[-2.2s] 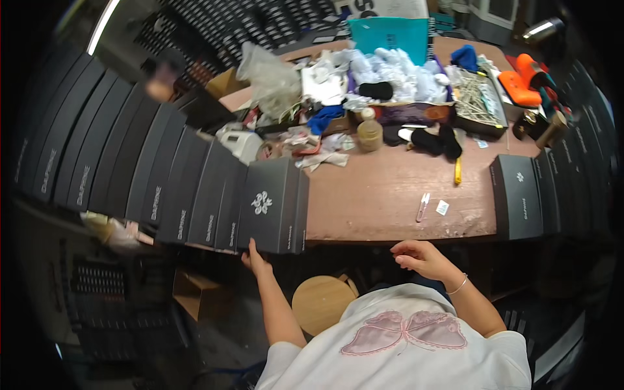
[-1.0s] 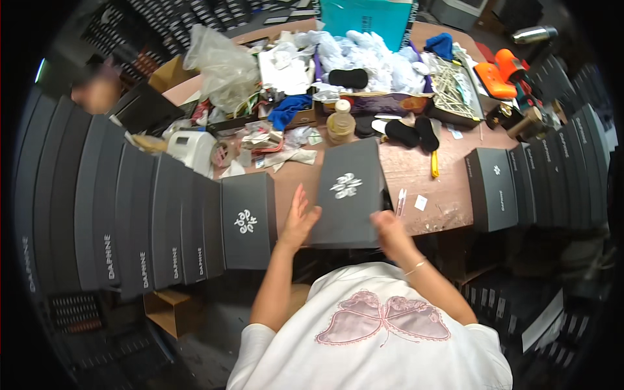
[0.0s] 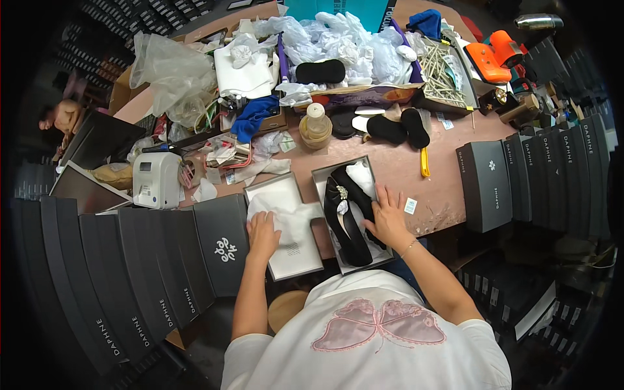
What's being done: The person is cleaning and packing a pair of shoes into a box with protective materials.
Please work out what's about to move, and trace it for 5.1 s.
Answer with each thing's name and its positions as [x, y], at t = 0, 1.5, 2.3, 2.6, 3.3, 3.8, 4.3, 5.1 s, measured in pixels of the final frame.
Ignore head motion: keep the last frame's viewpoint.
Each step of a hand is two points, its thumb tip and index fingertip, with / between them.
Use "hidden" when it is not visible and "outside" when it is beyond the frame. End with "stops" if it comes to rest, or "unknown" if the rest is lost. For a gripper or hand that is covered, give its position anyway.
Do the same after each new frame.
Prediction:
black flat shoe with jeweled bow: [344, 218] [344, 218] [287, 221] [282, 233] [333, 235] [335, 232] [332, 222] [341, 249]
black flat shoe with jeweled bow: [366, 202] [350, 217] [359, 214] [373, 214] [372, 223] [371, 218] [347, 194] [347, 194]
left hand: [274, 230]/[271, 214] [359, 251]/[360, 240] [298, 249]/[284, 227] [289, 268]/[287, 236] [334, 258]/[347, 231] [334, 240]/[347, 224] [318, 238]/[326, 221] [334, 212]/[357, 209]
right hand: [368, 218]/[376, 207] [354, 201]/[355, 197] [354, 236]/[363, 227] [387, 246]/[383, 226] [387, 251]/[366, 226] [387, 238]/[368, 218] [340, 281]/[351, 223] [387, 139]/[384, 122]

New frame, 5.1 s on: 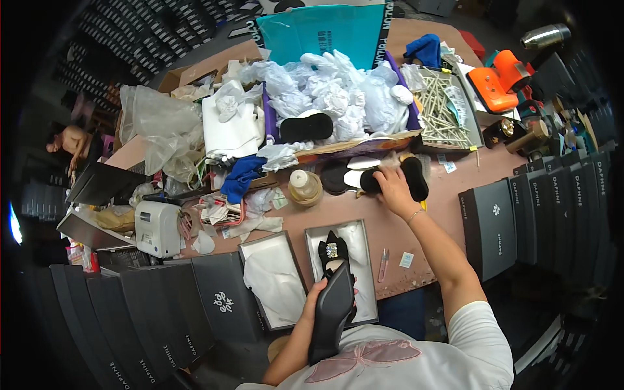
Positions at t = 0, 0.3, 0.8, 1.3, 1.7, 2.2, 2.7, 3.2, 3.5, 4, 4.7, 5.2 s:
black flat shoe with jeweled bow: [331, 309] [328, 306] [321, 307] [325, 303] [333, 299] [334, 304] [332, 305] [330, 308] [330, 314] [317, 321] [304, 318] [304, 319]
black oval sponge: [378, 180] [350, 178] [389, 212] [380, 233] stops
black oval sponge: [415, 178] [415, 178] [415, 178] [410, 180] [404, 215] [404, 215] [398, 219] [407, 221] stops
yellow and beige pad: hidden hidden hidden [408, 159] [406, 161] [421, 186] [410, 183] stops
small beige wiping pad: hidden hidden hidden hidden hidden hidden [407, 162] [414, 170] [423, 174] [358, 286] [334, 183] [314, 163]
left hand: [322, 278]/[347, 271] [311, 274]/[341, 266] [306, 272]/[325, 258] [310, 268]/[338, 261] [321, 265]/[348, 260] [323, 267]/[351, 261] [320, 271]/[346, 265] [317, 273]/[344, 266] [316, 276]/[347, 267] [301, 283]/[336, 281] [284, 289]/[312, 277] [284, 290]/[310, 278]
right hand: [380, 192]/[376, 175] [363, 186]/[355, 163] [393, 221]/[391, 198] [410, 178]/[420, 156] [405, 173]/[413, 161] [436, 193]/[424, 185] [382, 213]/[383, 197] [407, 177]/[407, 177] [418, 180]/[414, 177] [365, 291]/[369, 274] [331, 195]/[329, 181] [310, 182]/[302, 163]

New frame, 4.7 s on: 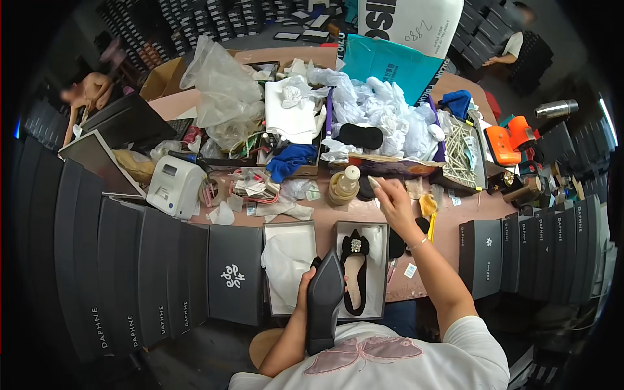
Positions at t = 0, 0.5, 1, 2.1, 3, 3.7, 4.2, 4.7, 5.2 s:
black flat shoe with jeweled bow: [325, 299] [321, 303] [322, 304] [322, 299] [329, 305] [324, 307] [332, 311] [328, 305] [306, 268]
small beige wiping pad: [375, 185] [358, 166] [378, 167] [333, 280] [342, 323] [348, 291] [352, 269] [364, 266] [371, 295]
left hand: [311, 268]/[338, 263] [306, 271]/[331, 265] [310, 268]/[334, 261] [320, 267]/[341, 265] [329, 274]/[362, 276] [328, 271]/[352, 277] [337, 274]/[361, 275] [328, 271]/[356, 275] [306, 245]/[302, 233]
right hand: [375, 192]/[375, 181] [353, 180]/[353, 162] [366, 176]/[372, 161] [335, 291]/[342, 290] [344, 332]/[347, 331] [333, 301]/[338, 298] [341, 301]/[340, 301] [363, 277]/[368, 272] [357, 307]/[361, 309]

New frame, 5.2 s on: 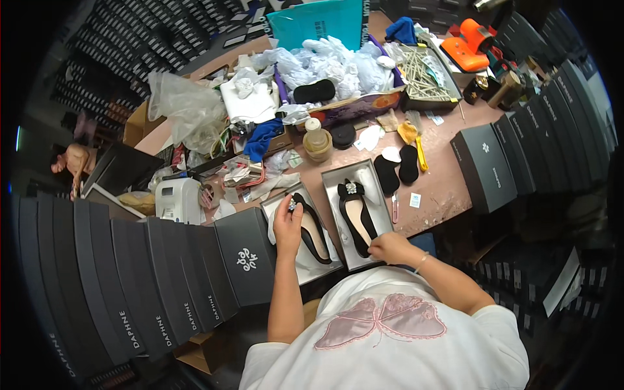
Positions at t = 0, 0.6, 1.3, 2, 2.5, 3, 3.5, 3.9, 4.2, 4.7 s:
black flat shoe with jeweled bow: [357, 217] [341, 212] [338, 242] [331, 247] [337, 249] [342, 249] [342, 252] [352, 253] [350, 242] [356, 230]
small beige wiping pad: [374, 232] [396, 263] [320, 129] [343, 117] [343, 247] [333, 254] [349, 267] [358, 191] [431, 146] [433, 134]
left hand: [297, 204]/[292, 196] [302, 191]/[333, 167] [316, 214]/[346, 208] [307, 216]/[333, 207] [316, 213]/[340, 205] [324, 215]/[350, 210] [322, 217]/[353, 211] [336, 211]/[365, 211] [330, 208]/[356, 203] [339, 196]/[361, 195]
right hand: [371, 252]/[377, 253] [388, 248]/[381, 253] [319, 138]/[309, 124] [334, 126]/[331, 109] [344, 252]/[345, 248] [341, 258]/[341, 255] [358, 243]/[356, 240] [367, 208]/[370, 204] [422, 156]/[429, 146] [384, 185]/[390, 167]

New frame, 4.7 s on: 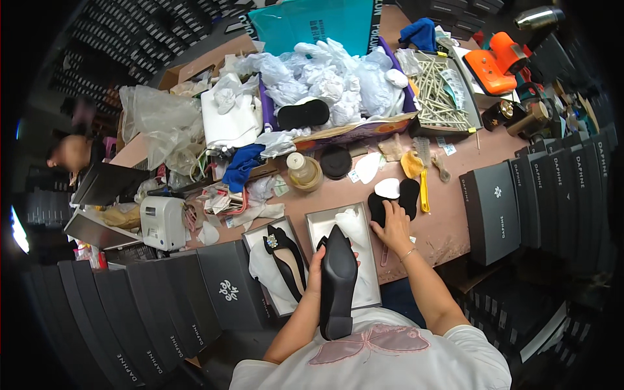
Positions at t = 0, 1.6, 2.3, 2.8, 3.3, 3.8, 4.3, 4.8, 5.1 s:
black flat shoe with jeweled bow: [286, 261] [286, 261] [286, 261] [286, 261] [288, 255] [291, 264] [275, 262] [317, 300] [320, 300]
black flat shoe with jeweled bow: [337, 282] [322, 313] [282, 271] [301, 272] [345, 264] stops
black oval sponge: [379, 211] hidden [312, 306] [361, 294] [365, 197] [342, 189] [348, 258] [343, 269] [341, 276]
left hand: [321, 246]/[347, 242] [300, 309]/[332, 297] [292, 268]/[294, 253] [304, 268]/[326, 263] [310, 270]/[286, 256] [293, 277]/[276, 260] [290, 267]/[275, 258] [325, 320]/[330, 296] [326, 319]/[330, 293]
right hand: [377, 222]/[386, 203] [333, 352]/[327, 347] [330, 313]/[319, 304] [373, 291]/[370, 276] [370, 203]/[371, 183] [344, 188]/[343, 170] [351, 261]/[349, 242] [318, 296]/[320, 295] [326, 279]/[328, 278]

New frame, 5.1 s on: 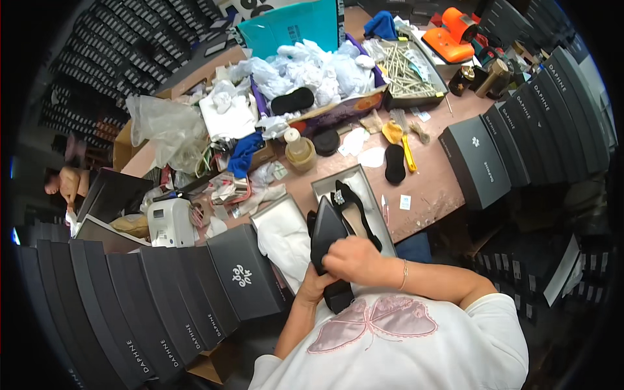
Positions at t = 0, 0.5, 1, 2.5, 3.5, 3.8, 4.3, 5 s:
white tissue liner: [369, 207] [369, 207] [369, 207] [352, 219] [367, 192] stops
black flat shoe with jeweled bow: [331, 253] [304, 245] [285, 233] stops
black flat shoe with jeweled bow: [354, 215] [354, 215] [354, 215] [354, 215] [354, 215] [425, 167] [426, 167] [426, 160]
black oval sponge: [350, 228] [347, 241] [323, 259] [406, 219] stops
white toe insert: [371, 157] [371, 157] [371, 157] [371, 157] [381, 144] [427, 167] [428, 160] [429, 151]
left hand: [340, 272]/[340, 248] [289, 231]/[305, 233] [272, 232]/[288, 225] [349, 249]/[353, 239] [373, 128]/[370, 122] [416, 201]/[417, 188] [415, 210]/[414, 205] [357, 147]/[346, 134]
right hand: [334, 228]/[335, 226] [350, 251]/[343, 244] [329, 271]/[317, 257] [356, 217]/[351, 211] [389, 154]/[391, 146] [429, 171]/[434, 164] [419, 181]/[419, 175] [420, 166]/[422, 158]

